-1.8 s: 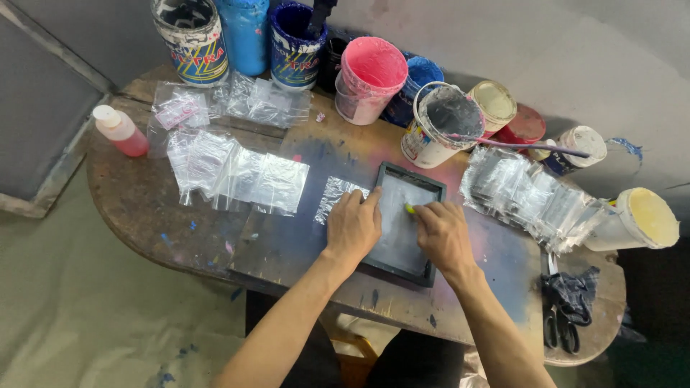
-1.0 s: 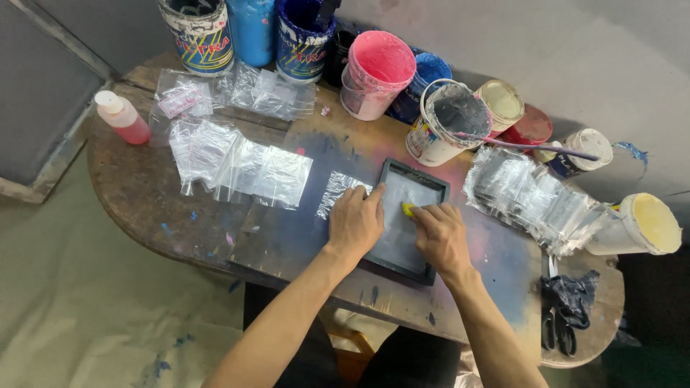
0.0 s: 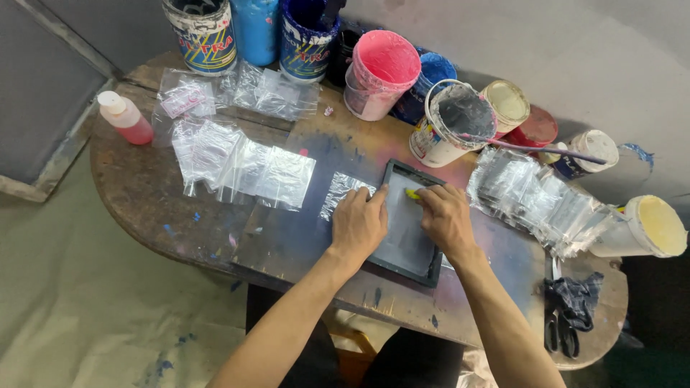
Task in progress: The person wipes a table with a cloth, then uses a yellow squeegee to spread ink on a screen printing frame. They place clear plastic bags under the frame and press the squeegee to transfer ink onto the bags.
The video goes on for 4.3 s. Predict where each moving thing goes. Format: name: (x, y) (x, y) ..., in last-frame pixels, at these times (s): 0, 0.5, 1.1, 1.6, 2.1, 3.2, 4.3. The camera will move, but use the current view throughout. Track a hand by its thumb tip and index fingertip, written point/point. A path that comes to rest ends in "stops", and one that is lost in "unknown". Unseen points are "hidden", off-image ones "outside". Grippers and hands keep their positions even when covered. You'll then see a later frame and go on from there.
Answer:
yellow squeegee: (414, 194) (413, 228) (406, 211) (414, 237) (411, 213) (414, 180) (431, 219)
right hand: (417, 196)/(416, 196) (421, 231)/(418, 232) (413, 212)/(407, 215) (422, 240)/(417, 240) (420, 215)/(415, 217) (419, 181)/(417, 181) (438, 220)/(439, 216)

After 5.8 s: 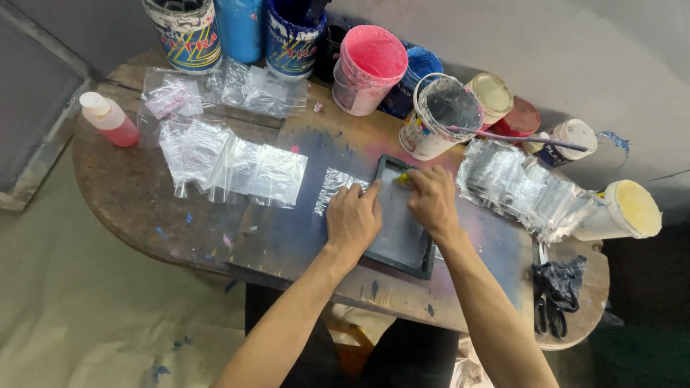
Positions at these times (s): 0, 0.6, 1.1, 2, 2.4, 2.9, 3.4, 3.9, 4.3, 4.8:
yellow squeegee: (404, 178) (389, 244) (413, 185) (398, 243) (399, 176) (385, 238) (426, 227) (432, 222) stops
left hand: (375, 200)/(378, 183) (375, 200)/(377, 183) (374, 199)/(378, 184) (372, 200)/(376, 184) (374, 199)/(377, 184) (374, 201)/(377, 185) (372, 200)/(377, 186) (374, 202)/(377, 186) (376, 200)/(372, 183) (386, 202)/(368, 196)
right hand: (410, 180)/(407, 177) (397, 246)/(391, 247) (421, 186)/(419, 183) (408, 241)/(399, 242) (404, 175)/(399, 174) (396, 239)/(383, 243) (436, 229)/(434, 220) (437, 221)/(440, 210) (463, 234)/(466, 217) (449, 250)/(461, 219)

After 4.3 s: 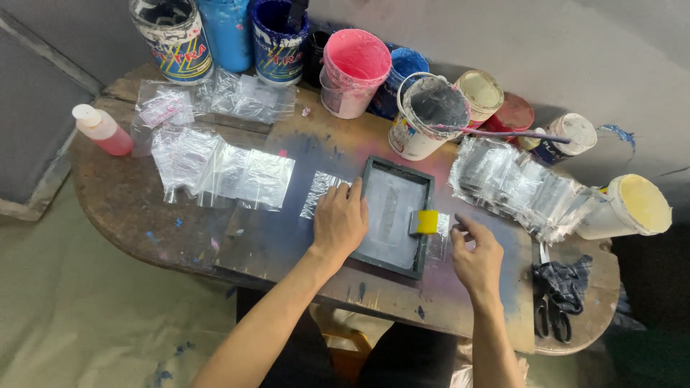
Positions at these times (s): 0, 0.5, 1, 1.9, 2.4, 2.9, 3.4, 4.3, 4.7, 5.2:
small black screen printing frame: (390, 217) (390, 217) (391, 217) (393, 216) (396, 214) (398, 214) (395, 214) (355, 202) stops
left hand: (362, 199)/(359, 182) (374, 202)/(356, 196) (366, 202)/(357, 198) (365, 201)/(359, 192) (366, 201)/(359, 191) (367, 203)/(360, 193) (364, 201)/(357, 192) (326, 184)/(317, 178) stops
right hand: (454, 232)/(457, 214) (443, 250)/(453, 217) stops

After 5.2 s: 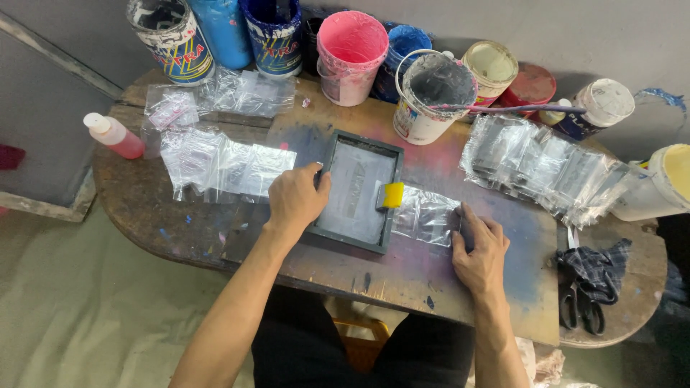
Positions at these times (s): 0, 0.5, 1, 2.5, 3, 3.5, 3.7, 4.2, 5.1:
yellow squeegee: (391, 195) (391, 195) (391, 195) (391, 195) (391, 195) (391, 195) (391, 195) (391, 195) (359, 164)
right hand: (454, 237)/(463, 205) (456, 237)/(463, 208) (456, 238)/(462, 207) (455, 237)/(462, 207) (456, 237)/(462, 207) (456, 237)/(463, 207) (457, 236)/(464, 206) (460, 217)/(459, 207) (368, 164)/(372, 159)

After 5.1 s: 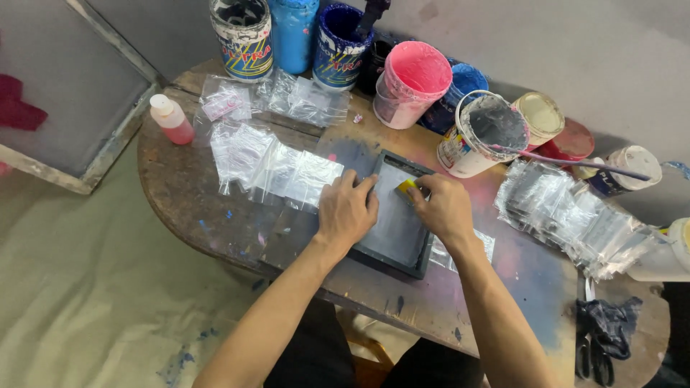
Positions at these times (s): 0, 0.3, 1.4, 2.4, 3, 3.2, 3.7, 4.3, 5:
yellow squeegee: (408, 189) (407, 189) (403, 208) (405, 198) (395, 231) (398, 233) (403, 214) (417, 194) (391, 236)
right hand: (413, 189)/(416, 185) (410, 193)/(410, 185) (410, 212)/(408, 210) (410, 202)/(406, 200) (400, 236)/(395, 237) (403, 235)/(403, 229) (404, 217)/(407, 205) (421, 196)/(423, 183) (395, 238)/(393, 238)

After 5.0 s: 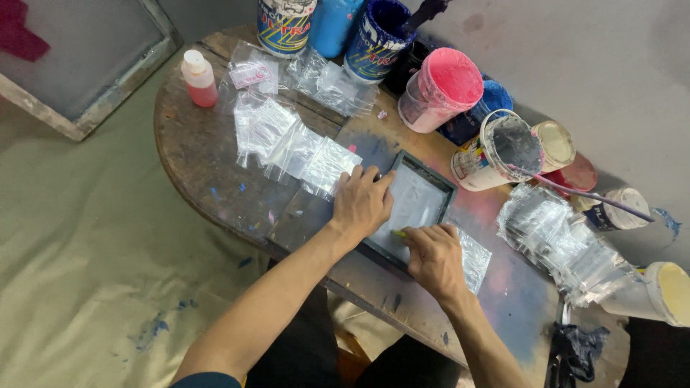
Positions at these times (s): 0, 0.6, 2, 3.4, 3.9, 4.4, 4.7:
yellow squeegee: (401, 234) (415, 205) (410, 218) (400, 226) (421, 186) (403, 235) (421, 182)
right hand: (404, 237)/(402, 236) (419, 208)/(413, 207) (415, 220)/(409, 220) (404, 232)/(397, 229) (424, 190)/(425, 188) (407, 237)/(404, 236) (423, 185)/(424, 184)

